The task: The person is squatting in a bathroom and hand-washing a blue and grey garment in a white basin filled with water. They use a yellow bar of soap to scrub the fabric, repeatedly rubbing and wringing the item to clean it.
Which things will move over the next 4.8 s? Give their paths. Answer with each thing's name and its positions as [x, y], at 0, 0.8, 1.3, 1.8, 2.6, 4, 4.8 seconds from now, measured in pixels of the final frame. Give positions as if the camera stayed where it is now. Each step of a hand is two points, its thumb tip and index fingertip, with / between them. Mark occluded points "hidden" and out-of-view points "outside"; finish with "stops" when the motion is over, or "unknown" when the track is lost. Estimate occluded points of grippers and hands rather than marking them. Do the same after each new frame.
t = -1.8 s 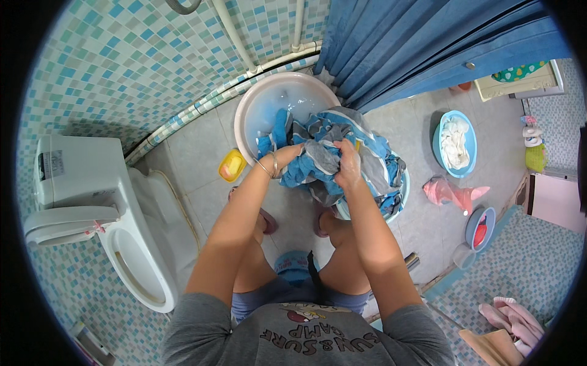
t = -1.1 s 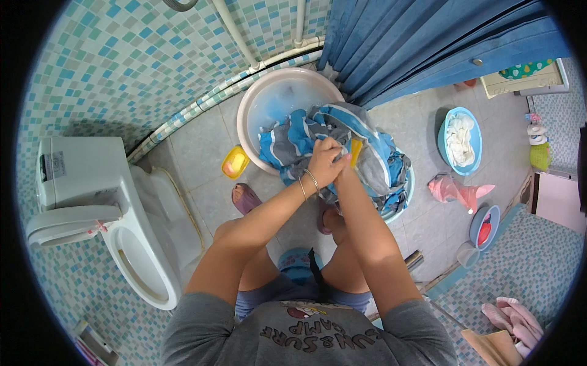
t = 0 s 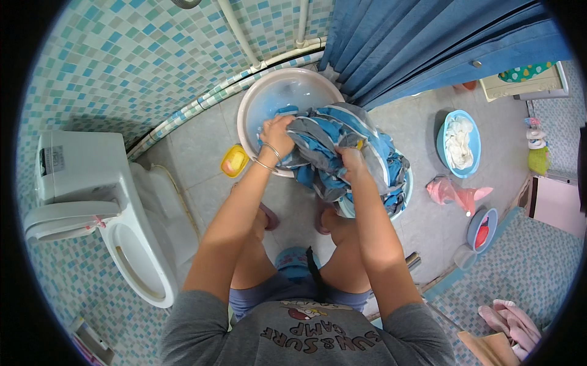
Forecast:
yellow bar of soap: [360, 145] [360, 145] [360, 145] [360, 145] [347, 143] [323, 120] [353, 134]
left hand: [291, 133]/[293, 119] [337, 151]/[333, 152] [305, 143]/[298, 150] [294, 143]/[297, 135] [301, 138]/[298, 147] [305, 134]/[316, 129] [303, 137]/[314, 139]
right hand: [338, 140]/[341, 141] [334, 138]/[327, 139] [330, 145]/[326, 139] [352, 144]/[358, 139] [354, 145]/[360, 144] [324, 120]/[332, 110] [334, 150]/[332, 141]

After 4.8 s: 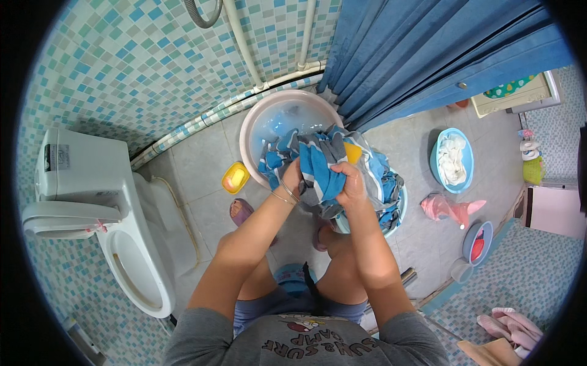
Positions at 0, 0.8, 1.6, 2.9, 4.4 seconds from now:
blue and grey striped garment: [334, 172] [339, 173] [333, 176] [329, 163] [319, 164]
yellow bar of soap: [352, 153] [303, 154] [356, 182] stops
left hand: [305, 155]/[314, 158] [297, 147]/[308, 149] [277, 139]/[284, 144] [324, 158]/[323, 146] [299, 178]/[294, 161]
right hand: [334, 168]/[332, 159] [304, 155]/[314, 141] [329, 161]/[325, 153] [324, 140]/[318, 140] [319, 149]/[317, 147]

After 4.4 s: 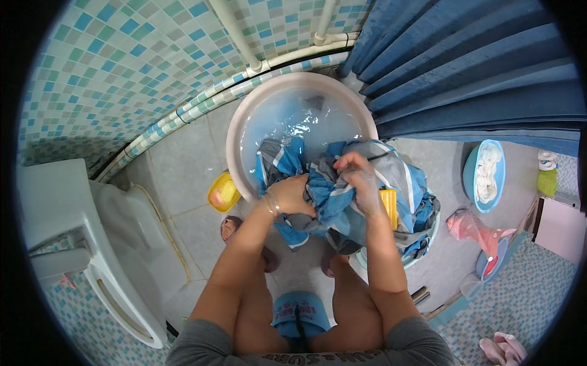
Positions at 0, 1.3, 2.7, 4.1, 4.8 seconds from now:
left hand: [313, 208]/[306, 177] [337, 165]/[330, 167] [338, 183]/[334, 167] [356, 188]/[352, 179] [357, 195]/[350, 180]
right hand: [347, 173]/[344, 167] [339, 165]/[331, 168] [347, 158]/[337, 153] [351, 165]/[341, 161] [344, 166]/[342, 162]

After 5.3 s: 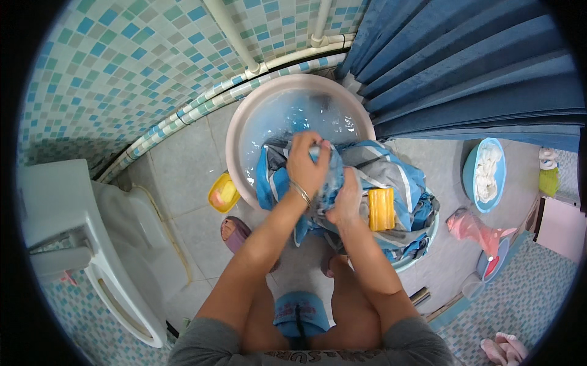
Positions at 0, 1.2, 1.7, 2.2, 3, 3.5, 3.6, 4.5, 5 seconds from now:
left hand: [322, 146]/[321, 140] [311, 145]/[296, 132] [308, 195]/[307, 160] [329, 143]/[316, 121] [346, 168]/[341, 162] [349, 168]/[342, 171] [351, 183]/[345, 183] [309, 216]/[296, 175] [282, 159]/[270, 148]
right hand: [346, 164]/[336, 168] [361, 160]/[349, 156] [348, 175]/[357, 153] [349, 157]/[330, 151] [350, 163]/[342, 165] [345, 163]/[338, 163] [344, 173]/[340, 162] [365, 166]/[382, 163] [366, 183]/[363, 164]

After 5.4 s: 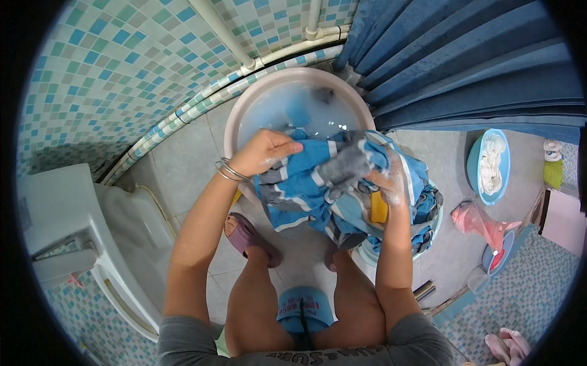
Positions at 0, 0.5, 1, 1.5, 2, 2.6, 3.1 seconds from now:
blue and grey striped garment: [347, 185] [346, 182] [330, 169] [344, 184] [346, 182] [350, 184] [344, 186]
left hand: [300, 149]/[278, 157] [309, 167]/[305, 141] [259, 102]/[269, 95] [288, 195]/[291, 140] [337, 144]/[326, 129] [362, 179]/[351, 168] [320, 122]/[310, 122]
right hand: [364, 171]/[367, 153] [400, 156]/[387, 144] [370, 149]/[369, 146] [391, 158]/[386, 143] [344, 152]/[331, 142] [351, 158]/[341, 155] [351, 144]/[336, 143]

